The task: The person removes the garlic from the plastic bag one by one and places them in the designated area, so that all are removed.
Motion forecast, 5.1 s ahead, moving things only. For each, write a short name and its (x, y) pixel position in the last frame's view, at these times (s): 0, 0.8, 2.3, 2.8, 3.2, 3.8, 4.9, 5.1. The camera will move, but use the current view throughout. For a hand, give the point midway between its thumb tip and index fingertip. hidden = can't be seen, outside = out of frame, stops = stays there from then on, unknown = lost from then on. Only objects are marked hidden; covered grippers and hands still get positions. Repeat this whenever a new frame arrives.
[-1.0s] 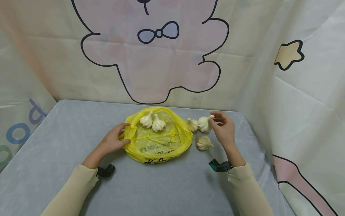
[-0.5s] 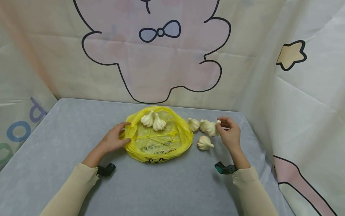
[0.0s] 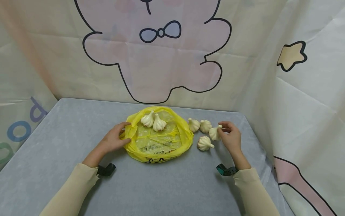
right hand: (222, 126) (219, 128) (211, 117) (194, 109) (181, 107) (164, 109) (158, 117) (158, 117)

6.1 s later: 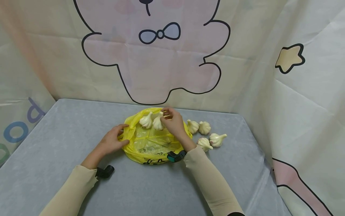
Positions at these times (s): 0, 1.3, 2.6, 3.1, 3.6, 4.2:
white garlic bulb: (158, 123) (183, 126) (194, 150) (194, 152) (191, 155) (194, 153)
right hand: (162, 115) (190, 118) (200, 143) (199, 145) (197, 145) (191, 135)

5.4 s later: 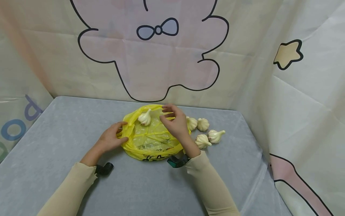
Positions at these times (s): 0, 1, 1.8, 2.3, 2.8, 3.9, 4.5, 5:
white garlic bulb: (144, 118) (144, 118) (144, 119) (143, 119) (145, 119) (148, 121) (162, 124) (191, 129)
right hand: (163, 112) (152, 107) (150, 110) (149, 111) (151, 111) (157, 112) (172, 116) (202, 123)

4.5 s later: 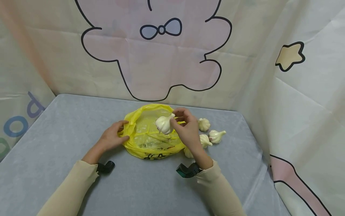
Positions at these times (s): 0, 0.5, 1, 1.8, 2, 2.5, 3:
white garlic bulb: (164, 124) (193, 129) (214, 141) (220, 143) (223, 143) (222, 146) (215, 146)
right hand: (174, 116) (204, 124) (225, 136) (232, 138) (235, 137) (232, 140) (225, 141)

